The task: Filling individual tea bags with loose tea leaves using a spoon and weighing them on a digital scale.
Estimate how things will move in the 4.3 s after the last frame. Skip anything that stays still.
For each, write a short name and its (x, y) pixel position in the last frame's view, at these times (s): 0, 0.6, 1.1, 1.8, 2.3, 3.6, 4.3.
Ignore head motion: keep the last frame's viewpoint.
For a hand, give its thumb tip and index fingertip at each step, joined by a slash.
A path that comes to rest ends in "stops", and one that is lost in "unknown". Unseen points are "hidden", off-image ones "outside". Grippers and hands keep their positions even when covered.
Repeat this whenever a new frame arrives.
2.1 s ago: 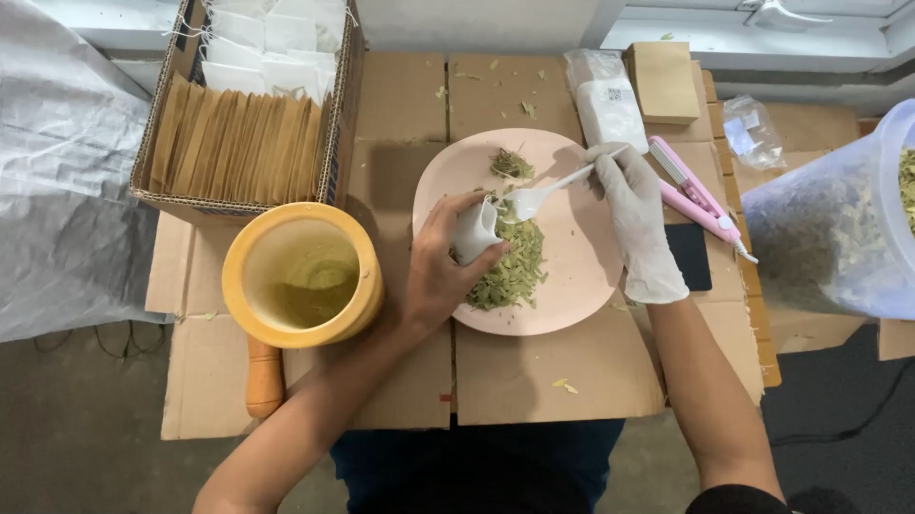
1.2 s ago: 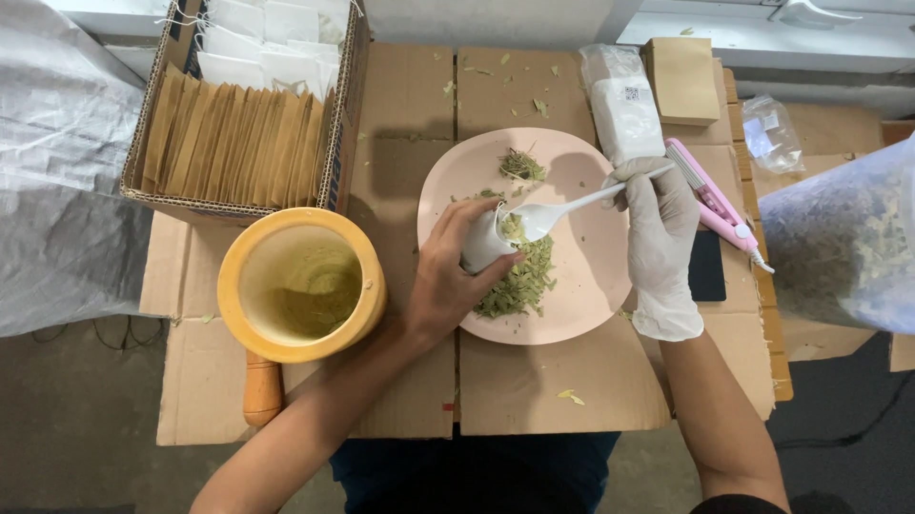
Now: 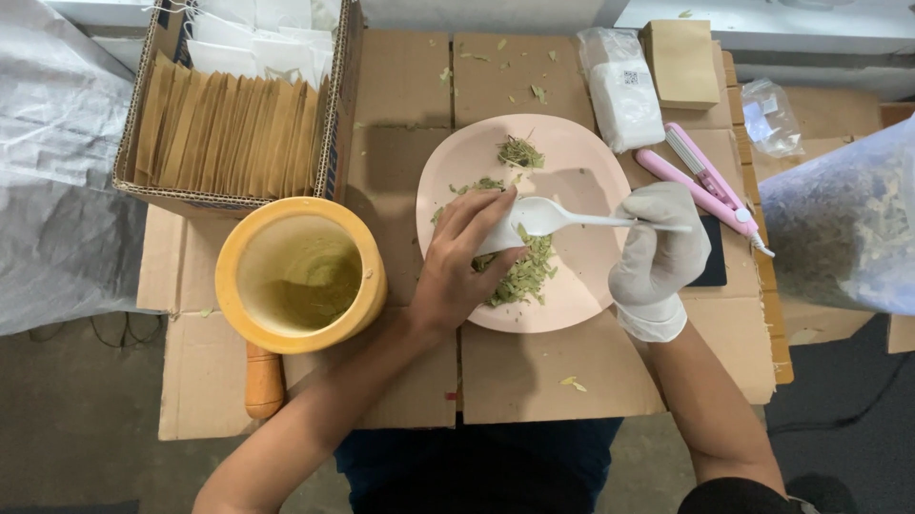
white tea bag: (499, 233) (487, 229) (484, 227) (491, 226) (488, 224) stops
white plastic spoon: (592, 220) (585, 190) (556, 199) (553, 197) (564, 190) (580, 191) (580, 199)
left hand: (525, 249)/(514, 191) (520, 244)/(497, 179) (521, 240)/(494, 184) (523, 242)/(498, 180) (525, 243)/(495, 174) (517, 236)/(484, 169) (516, 236)/(485, 174)
right hand: (639, 229)/(625, 202) (623, 157)/(610, 160) (587, 173)/(574, 174) (578, 173)/(564, 175) (593, 163)/(578, 169) (617, 157)/(594, 168) (612, 162)/(592, 173)

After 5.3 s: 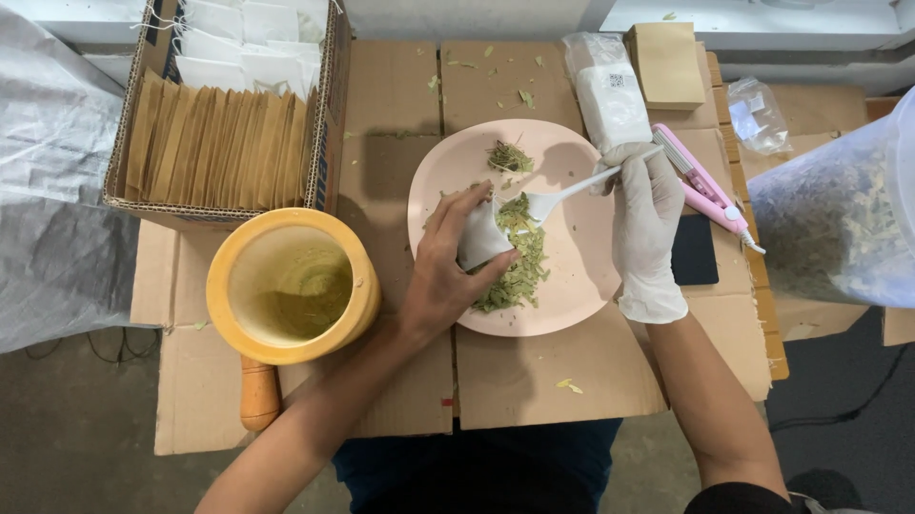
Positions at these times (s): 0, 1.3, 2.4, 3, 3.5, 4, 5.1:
white plastic spoon: (580, 186) (597, 207) (552, 192) (562, 187) (576, 189) (578, 192) (577, 229)
right hand: (630, 158)/(609, 164) (679, 196)/(637, 194) (592, 164)/(571, 170) (607, 157)/(585, 166) (631, 155)/(608, 165) (638, 158)/(612, 167) (629, 240)/(602, 224)

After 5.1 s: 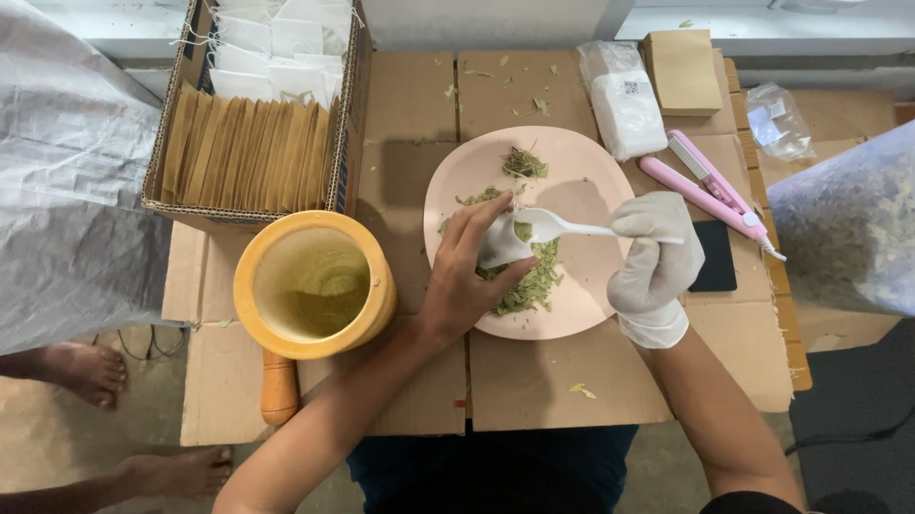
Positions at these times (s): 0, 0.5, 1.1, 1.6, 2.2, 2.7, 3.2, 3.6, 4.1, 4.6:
white tea bag: (502, 243) (498, 240) (483, 222) (486, 224) (476, 215) (481, 217) (481, 221) (481, 222) (496, 229) (500, 234)
white plastic spoon: (589, 230) (591, 229) (566, 183) (554, 192) (541, 193) (556, 187) (565, 195) (574, 194) (597, 194) (595, 197)
left hand: (536, 262)/(509, 192) (534, 257)/(504, 188) (515, 236)/(468, 176) (517, 238)/(472, 178) (505, 228)/(456, 170) (516, 233)/(463, 169) (514, 229)/(469, 171) (514, 229)/(468, 170) (528, 248)/(495, 181) (531, 249)/(505, 185)
right hand: (640, 240)/(614, 225) (648, 251)/(619, 233) (615, 162)/(596, 168) (593, 170)/(573, 176) (577, 178)/(560, 177) (600, 166)/(579, 167) (613, 165)/(587, 173) (621, 161)/(596, 174) (665, 159)/(633, 167) (651, 167)/(624, 178)

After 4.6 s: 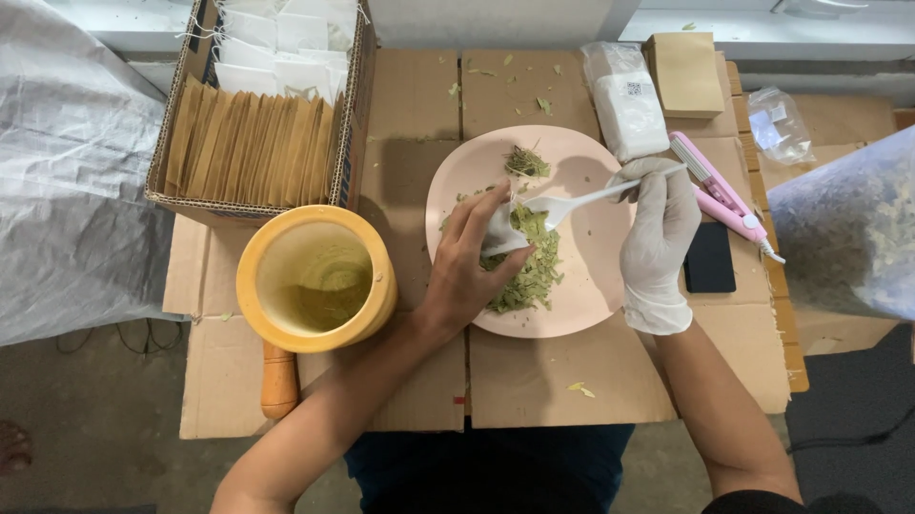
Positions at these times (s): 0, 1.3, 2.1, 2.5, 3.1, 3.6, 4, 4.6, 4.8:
white tea bag: (502, 231) (506, 234) (503, 233) (507, 242) (509, 244) (520, 265) (525, 263) (527, 245) (527, 244)
white plastic spoon: (596, 196) (571, 223) (580, 188) (577, 229) (551, 225) (576, 245) stops
left hand: (532, 247)/(507, 183) (531, 251)/(509, 187) (525, 252)/(492, 184) (532, 258)/(504, 181) (518, 273)/(504, 194) (508, 251)/(503, 214) (521, 260)/(495, 192) (531, 259)/(509, 193) (533, 251)/(519, 207)
right hand: (652, 167)/(625, 177) (606, 234)/(588, 211) (624, 167)/(609, 165) (602, 243)/(605, 227) (534, 247)/(543, 238) (515, 252)/(521, 239) (533, 240)/(538, 232) (698, 245)/(671, 239) (700, 273)/(669, 262)

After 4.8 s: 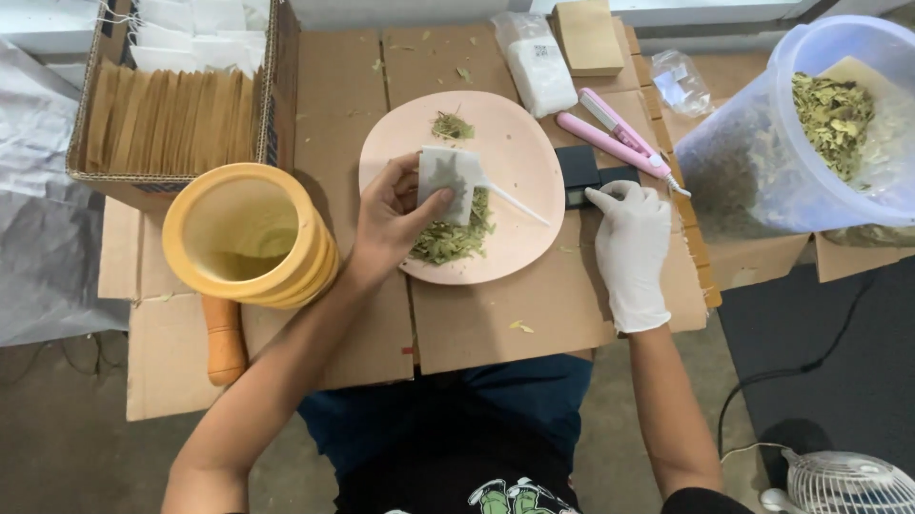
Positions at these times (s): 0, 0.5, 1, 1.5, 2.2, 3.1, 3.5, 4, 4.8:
white tea bag: (448, 186) (434, 185) (424, 182) (429, 184) (433, 187) (441, 169) (542, 132) (597, 134) (585, 149)
left hand: (452, 190)/(436, 152) (437, 189)/(433, 162) (406, 168)/(429, 155) (427, 181)/(430, 171) (422, 173)/(426, 174) (442, 179)/(431, 162) (546, 150)/(530, 137) (584, 138)/(574, 117) (548, 139)/(544, 145)
right hand: (615, 206)/(588, 200) (611, 186)/(584, 173) (436, 167)/(443, 156) (447, 175)/(447, 150) (454, 177)/(455, 170) (465, 160)/(468, 151) (549, 156)/(545, 149) (612, 147)/(620, 132) (608, 146)/(608, 137)

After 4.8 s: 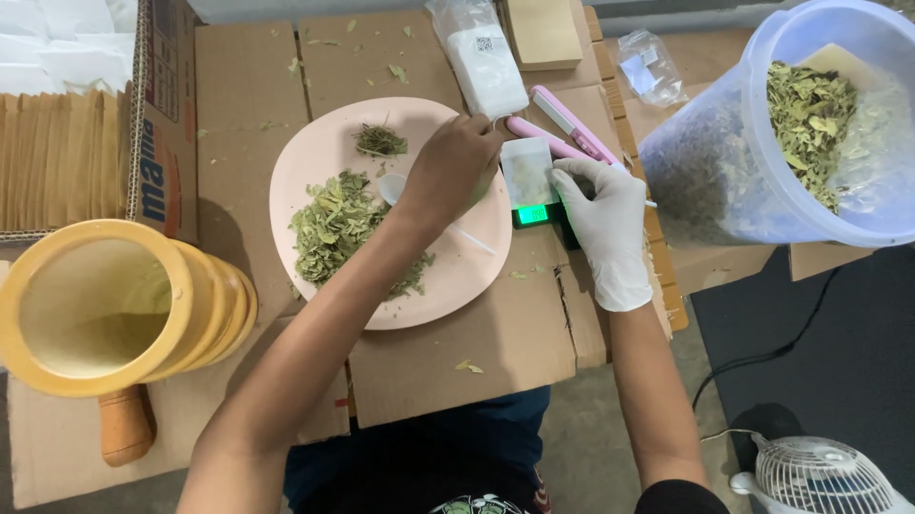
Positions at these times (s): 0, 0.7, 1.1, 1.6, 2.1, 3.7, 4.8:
white tea bag: (528, 173) (535, 170) (535, 170) (535, 170) (535, 170) (42, 50) (28, 44)
left hand: (492, 151)/(488, 158) (508, 181)/(522, 195) (499, 180)/(511, 200) (500, 140)/(508, 132) (524, 132)/(504, 138) outside (49, 72)/(21, 68)
right hand: (553, 168)/(553, 157) (602, 173)/(561, 195) (598, 174)/(559, 195) (584, 178)/(566, 164) (590, 176)/(570, 161) (75, 60)/(79, 61) (58, 94)/(56, 89)

